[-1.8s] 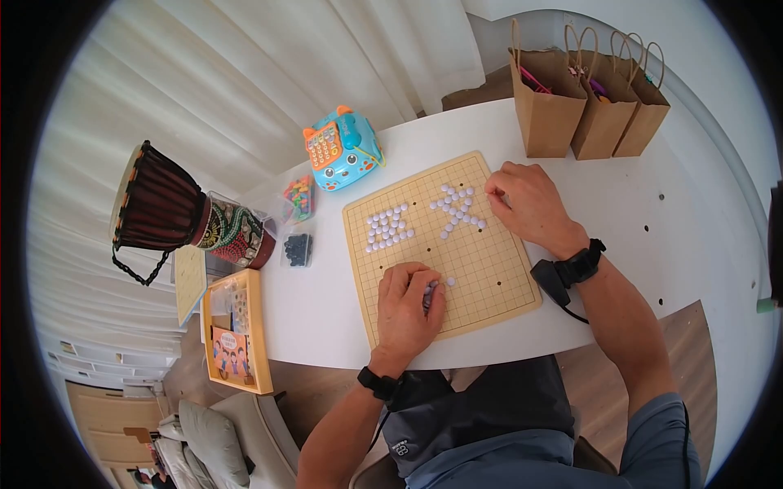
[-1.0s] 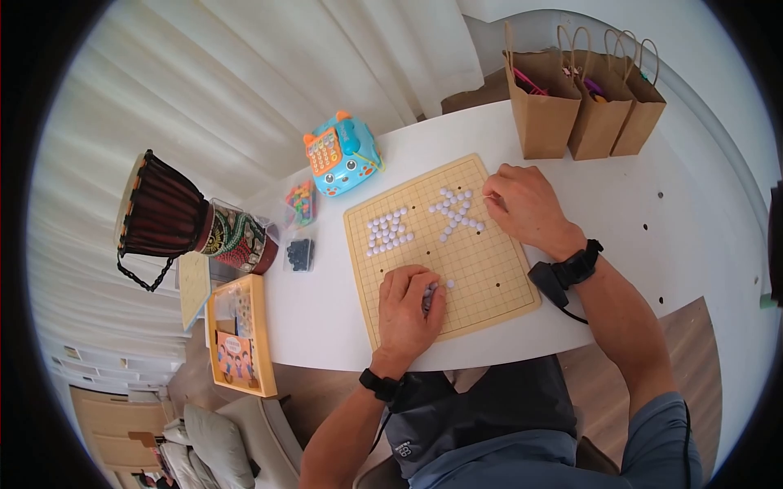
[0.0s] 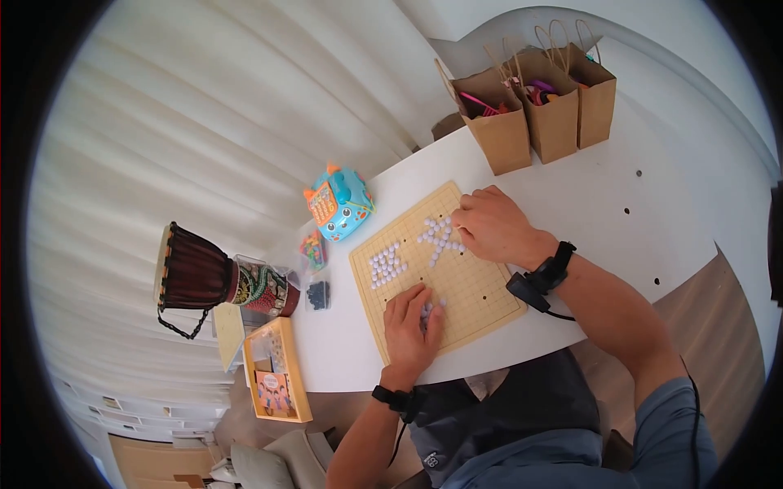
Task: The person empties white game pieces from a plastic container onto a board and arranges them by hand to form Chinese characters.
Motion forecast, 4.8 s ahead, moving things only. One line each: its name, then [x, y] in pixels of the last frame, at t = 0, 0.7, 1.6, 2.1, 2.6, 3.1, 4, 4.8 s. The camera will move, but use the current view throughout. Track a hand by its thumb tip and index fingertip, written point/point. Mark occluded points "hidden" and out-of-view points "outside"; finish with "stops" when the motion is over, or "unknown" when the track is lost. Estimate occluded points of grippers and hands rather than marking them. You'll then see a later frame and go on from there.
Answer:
left hand: [434, 309]/[428, 291] [454, 300]/[443, 272] [466, 299]/[445, 264] stops
right hand: [463, 230]/[464, 230] [460, 249]/[464, 243] [473, 231]/[463, 230] [473, 231]/[466, 229] [475, 230]/[467, 228] [472, 231]/[464, 230] [472, 221]/[476, 216] [463, 217]/[467, 217]

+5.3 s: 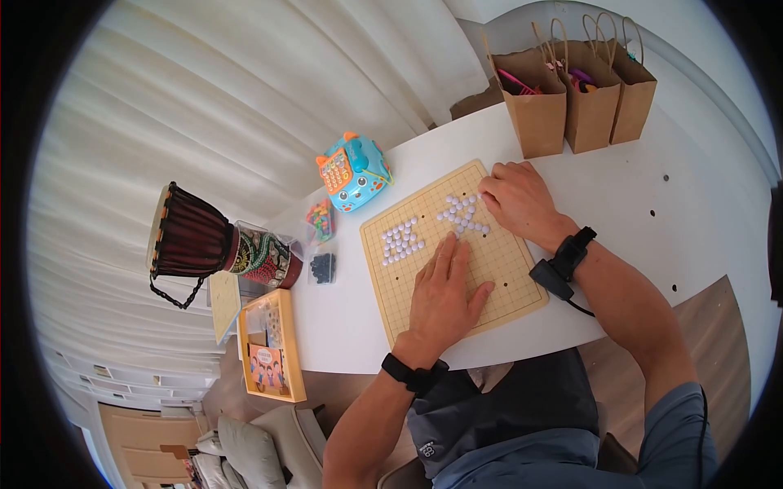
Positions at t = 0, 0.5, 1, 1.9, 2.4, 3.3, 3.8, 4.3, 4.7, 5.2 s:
right hand: [486, 195]/[489, 196] [484, 195]/[488, 197] [485, 196]/[486, 197] [483, 200]/[480, 201] [482, 201]/[481, 202] [484, 203]/[483, 204] [483, 206]/[483, 209] [483, 217]/[482, 222] [484, 218]/[480, 223] [483, 213]/[468, 211]

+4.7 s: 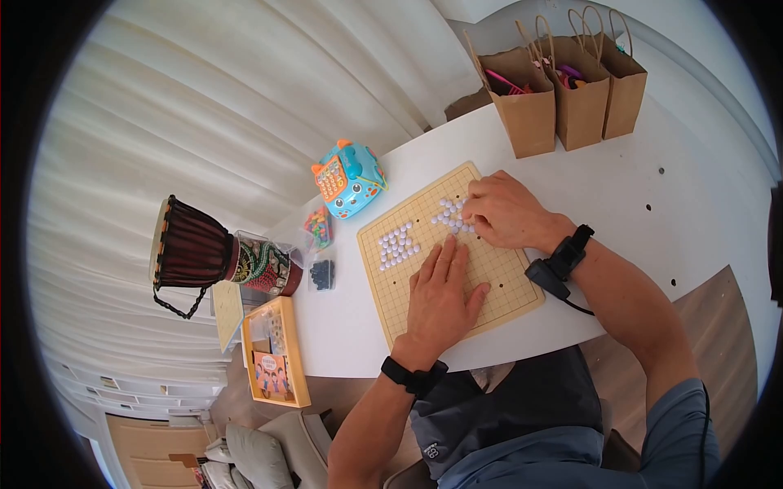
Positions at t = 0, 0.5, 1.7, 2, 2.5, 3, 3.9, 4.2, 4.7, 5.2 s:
right hand: [477, 220]/[474, 224] [476, 215]/[462, 213] [477, 223]/[466, 224] [478, 223]/[467, 225] [483, 204]/[480, 207] [479, 209]/[476, 211] [478, 222]/[466, 224] [478, 223]/[466, 225] [482, 206]/[477, 206] [486, 211]/[489, 213]

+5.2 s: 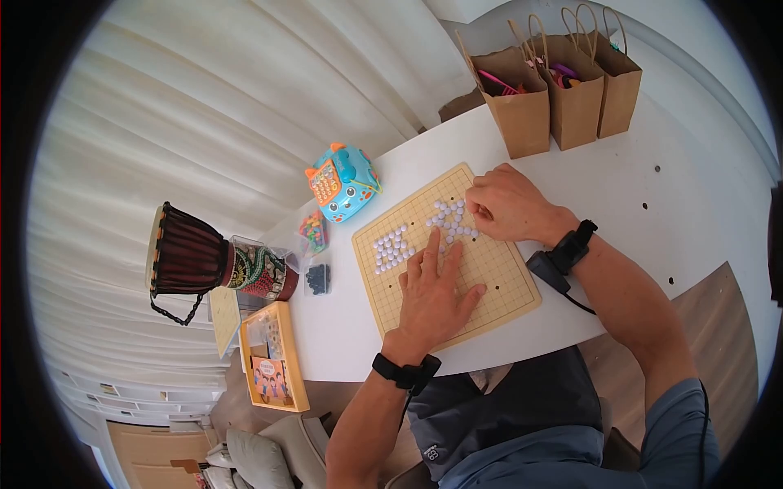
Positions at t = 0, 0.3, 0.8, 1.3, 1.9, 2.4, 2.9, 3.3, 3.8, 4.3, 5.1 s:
left hand: [479, 291]/[456, 246] [479, 290]/[456, 246] [478, 290]/[450, 250] [477, 290]/[448, 249] [477, 290]/[449, 251] [477, 289]/[450, 244] [477, 290]/[451, 245] [479, 289]/[454, 243] [479, 290]/[456, 243] [459, 299]/[434, 257] [392, 322]/[365, 299]
right hand: [480, 213]/[484, 215] [478, 217]/[486, 216] [474, 237]/[487, 224] [482, 234]/[490, 226] [483, 232]/[491, 226] [485, 232]/[490, 228] [476, 236]/[471, 227] [474, 243]/[466, 235] [474, 236]/[464, 226] [483, 189]/[478, 184] [492, 190]/[490, 188]

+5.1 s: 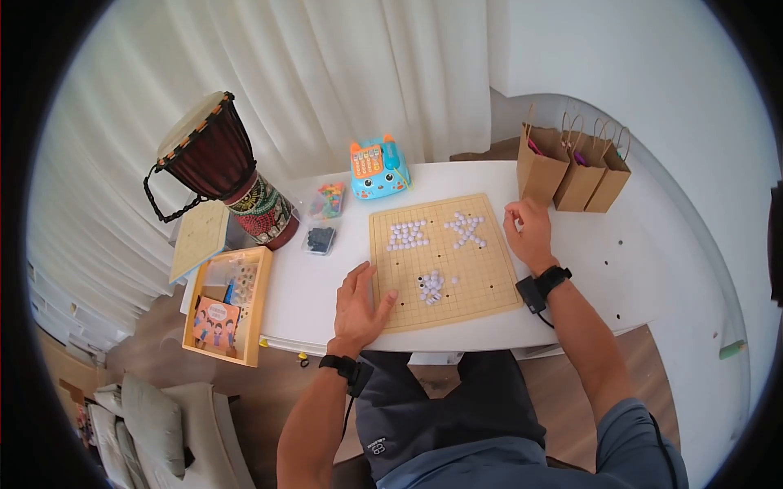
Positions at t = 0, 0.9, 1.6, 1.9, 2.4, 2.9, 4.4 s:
right hand: [508, 215]/[508, 213] [495, 292]/[497, 291] [495, 313]/[500, 303] [495, 313]/[499, 305] [494, 314]/[500, 305] [493, 314]/[499, 303] [469, 258]/[473, 228]

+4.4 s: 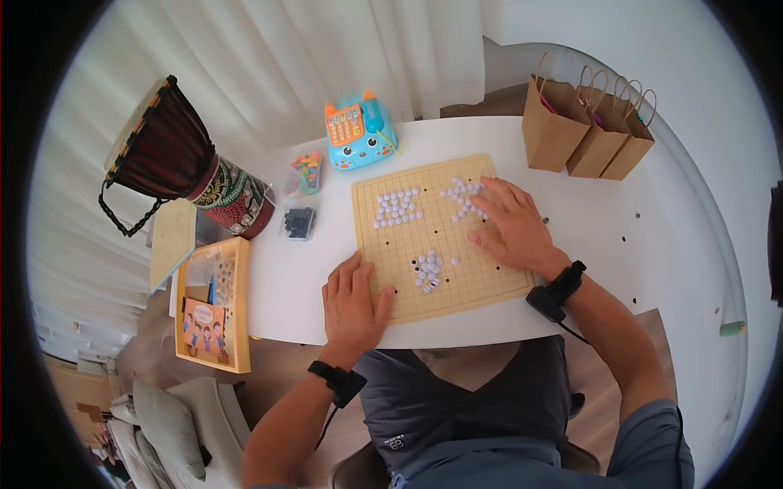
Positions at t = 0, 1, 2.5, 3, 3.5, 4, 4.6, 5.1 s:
yellow grid game board: [436, 232] [436, 232] [436, 232] [436, 232] [436, 232] [436, 232] [436, 232] [438, 216]
white game piece: [454, 260] [454, 260] [459, 236] hidden hidden hidden hidden hidden
left hand: [385, 291]/[369, 266] [378, 284]/[366, 267] [445, 273]/[432, 235] [440, 246]/[441, 233] [443, 245]/[442, 227] [442, 243]/[441, 232] [444, 247]/[447, 231] [442, 242]/[443, 225]
right hand: [473, 237]/[477, 200] [478, 266]/[489, 257] [467, 244]/[473, 241] [481, 232]/[482, 229] [476, 224]/[478, 222] [469, 233]/[470, 231] [464, 241]/[464, 235] [464, 261]/[466, 243]

